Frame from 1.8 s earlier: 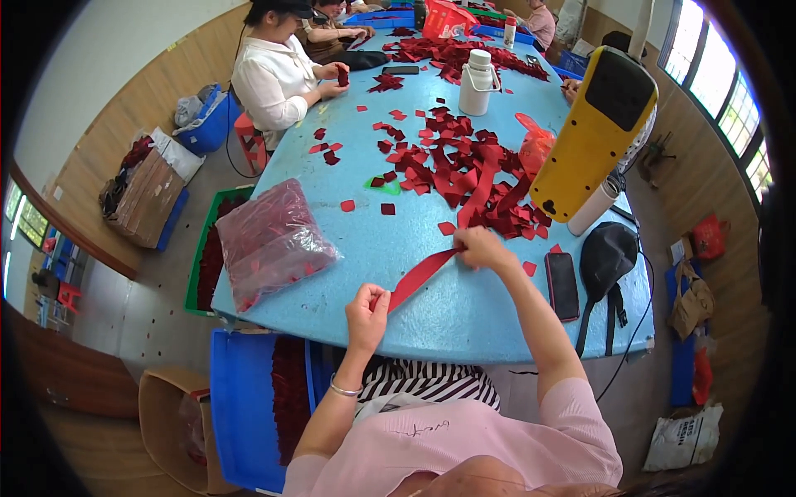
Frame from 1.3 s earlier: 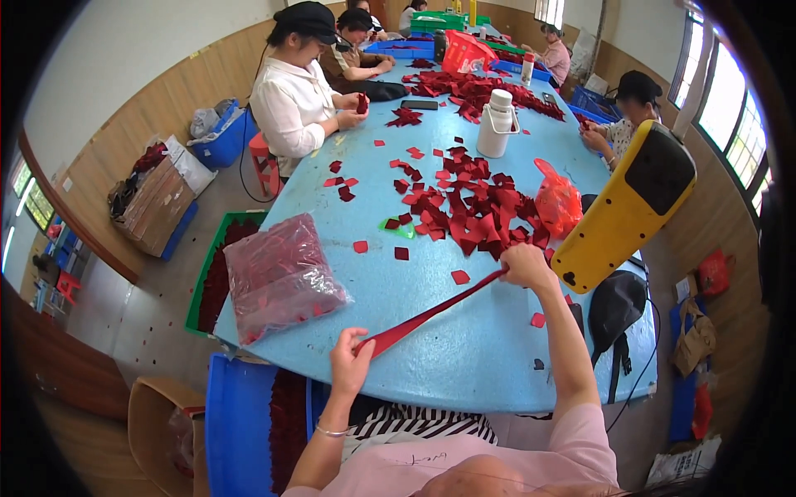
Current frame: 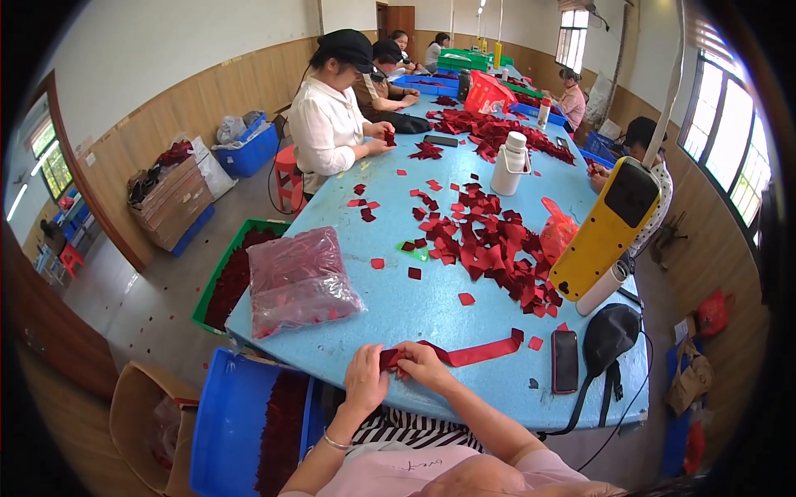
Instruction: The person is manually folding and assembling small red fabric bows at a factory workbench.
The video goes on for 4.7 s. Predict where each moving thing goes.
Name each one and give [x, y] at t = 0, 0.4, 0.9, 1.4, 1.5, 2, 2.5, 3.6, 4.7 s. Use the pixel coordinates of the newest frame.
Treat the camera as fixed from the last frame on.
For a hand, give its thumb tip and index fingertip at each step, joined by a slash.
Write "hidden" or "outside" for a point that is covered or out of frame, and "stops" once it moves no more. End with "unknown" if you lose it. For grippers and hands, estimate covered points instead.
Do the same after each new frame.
long red velvet ribbon: [445, 357] [457, 345] [462, 356] [459, 359] [460, 356] [462, 351] [462, 345] [462, 340] [457, 350]
left hand: [384, 370]/[383, 346] [388, 356]/[391, 337] [391, 362]/[393, 348] [389, 369]/[394, 356] [391, 365]/[394, 352] [394, 361]/[397, 348] [398, 357]/[400, 344] [412, 358]/[396, 347] [400, 361]/[393, 357]
right hand: [397, 363]/[390, 354] [404, 351]/[406, 339] [411, 360]/[412, 355] [406, 361]/[409, 357] [407, 358]/[411, 354] [410, 353]/[413, 348] [412, 348]/[416, 343] [412, 344]/[415, 341] [404, 361]/[400, 342]

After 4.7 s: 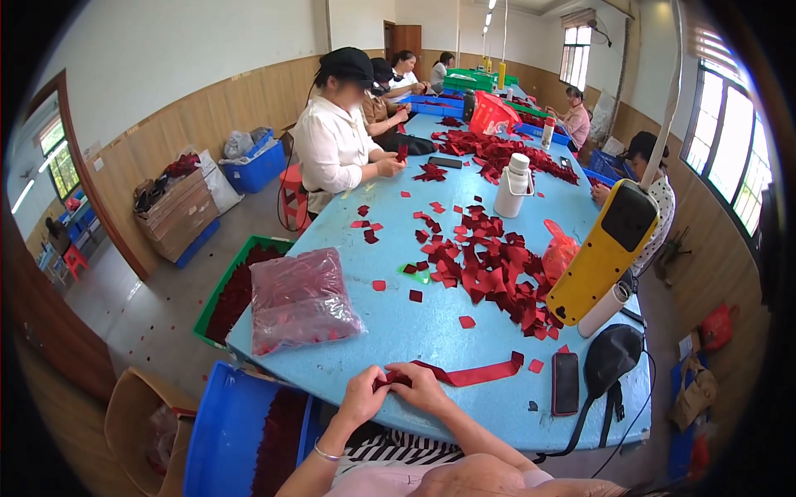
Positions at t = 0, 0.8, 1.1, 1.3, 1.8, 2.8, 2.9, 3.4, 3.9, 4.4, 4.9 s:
long red velvet ribbon: [445, 376] [449, 384] [398, 382] [380, 369] [375, 372] [367, 366] [367, 365] [372, 368] [382, 384] [403, 384] [383, 372]
left hand: [389, 386]/[382, 381] [398, 385]/[391, 385] [389, 387]/[383, 378] [378, 375]/[376, 369] [364, 373]/[365, 361] [354, 372]/[351, 359] [354, 369]/[352, 357] [362, 365]/[359, 360] [367, 388]/[363, 376] [386, 385]/[383, 376] [366, 372]/[365, 363]
right hand: [393, 386]/[389, 367] [401, 388]/[399, 377] [392, 388]/[390, 381] [380, 373]/[378, 367] [377, 372]/[373, 362] [367, 366]/[366, 359] [368, 364]/[367, 358] [379, 363]/[380, 362] [386, 381]/[388, 376] [406, 380]/[411, 376] [387, 369]/[393, 366]

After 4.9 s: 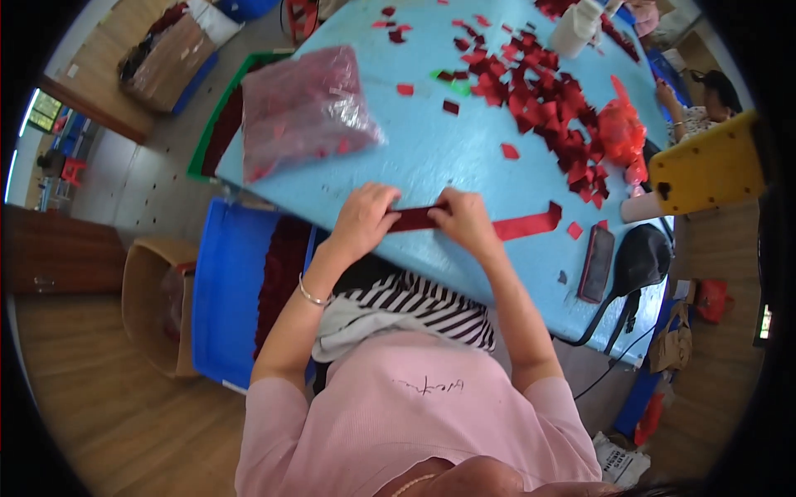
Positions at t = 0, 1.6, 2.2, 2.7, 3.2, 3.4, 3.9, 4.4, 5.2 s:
long red velvet ribbon: [425, 217] [454, 209] [449, 207] [401, 197] [436, 227] [489, 307] [498, 378] [484, 306] [500, 264]
left hand: [396, 215]/[396, 199] [410, 218]/[418, 211] [392, 215]/[402, 206] [366, 203]/[369, 187] [405, 236]/[387, 225] [448, 320]/[433, 317] [481, 383]/[472, 378] [461, 310]/[459, 300] [473, 262]/[467, 253]
right hand: [432, 213]/[441, 208] [485, 206]/[486, 186] [510, 186]/[512, 188] [415, 202]/[411, 186] [454, 233]/[455, 213] [497, 314]/[503, 289] [493, 385]/[488, 372] [492, 313]/[504, 293] [503, 307]/[505, 308]

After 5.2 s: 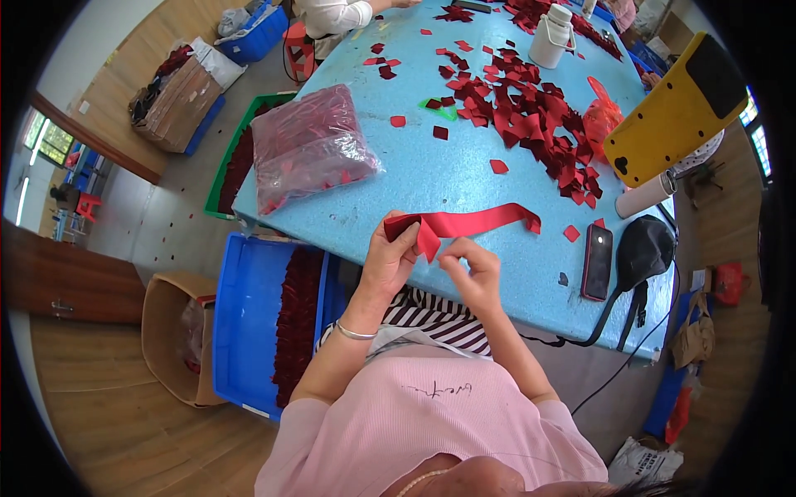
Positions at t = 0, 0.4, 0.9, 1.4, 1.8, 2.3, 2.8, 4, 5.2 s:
long red velvet ribbon: [438, 226] [454, 251] [441, 249] [441, 258] [436, 265] [416, 265] [390, 260] [389, 249] [403, 245]
left hand: [416, 226]/[412, 220] [442, 255]/[433, 244] [436, 256]/[424, 246] [442, 264]/[431, 256] [438, 270]/[430, 258] [420, 268]/[414, 258] [397, 262]/[390, 251] [392, 252]/[391, 244] [403, 245]/[405, 238]
right hand: [446, 258]/[448, 259] [471, 255]/[454, 220] [458, 248]/[461, 243] [452, 252]/[453, 250] [456, 253]/[455, 251] [436, 255]/[433, 249] [413, 252]/[401, 245] [406, 247]/[402, 241] [414, 238]/[415, 235]

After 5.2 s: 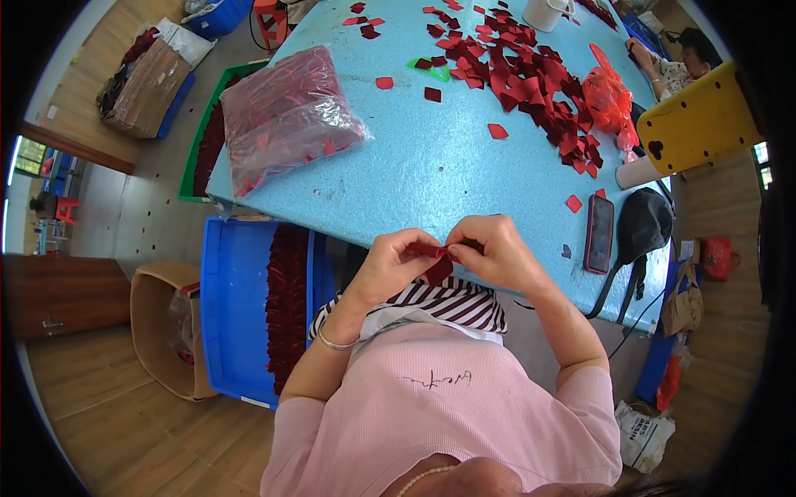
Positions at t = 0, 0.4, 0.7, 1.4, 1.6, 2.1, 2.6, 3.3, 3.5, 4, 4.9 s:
long red velvet ribbon: [439, 260] [428, 248] [398, 276] outside outside [504, 428] [567, 325] [585, 291] [603, 271] [610, 232] [591, 265]
left hand: [437, 258]/[440, 248] [422, 250]/[424, 242] [400, 255]/[396, 249] outside outside [474, 440]/[464, 409] [547, 354]/[537, 308] [588, 325]/[584, 302] [602, 294]/[596, 277] [613, 265]/[604, 259] [568, 292]/[567, 285]
right hand: [454, 250]/[455, 246] [469, 241]/[469, 233] [461, 412]/[455, 410] outside outside [518, 397]/[526, 388] [591, 312]/[611, 315] [599, 272]/[616, 263] [606, 258]/[619, 250] [613, 232]/[620, 224] [618, 252]/[609, 256]

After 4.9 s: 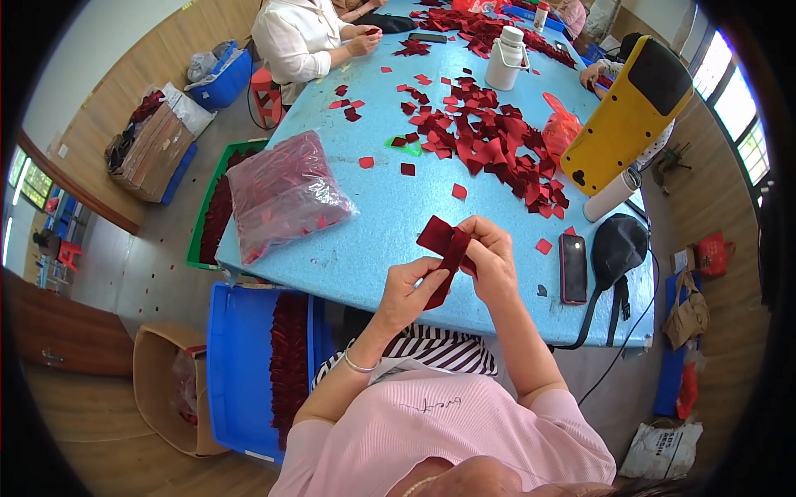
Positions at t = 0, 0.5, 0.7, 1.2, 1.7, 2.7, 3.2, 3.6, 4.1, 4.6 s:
long red velvet ribbon: [451, 252] [432, 284] [423, 301] [428, 282] [424, 290] [459, 265] [461, 266] [476, 261] stops
left hand: [444, 272]/[447, 270] [423, 292]/[429, 278] [417, 283]/[426, 270] [412, 250]/[417, 213] [408, 250]/[439, 261] [450, 267]/[453, 247] [454, 264]/[451, 258] [479, 274]/[482, 248] [478, 263]/[478, 255] [472, 257]/[471, 251]
right hand: [461, 239]/[455, 243] [439, 277]/[438, 283] [430, 298]/[428, 300] [436, 299]/[429, 299] [438, 296]/[434, 297] [471, 268]/[471, 265] [476, 266]/[478, 264] [490, 263]/[488, 258] [494, 259]/[488, 259] [481, 256]/[478, 256]

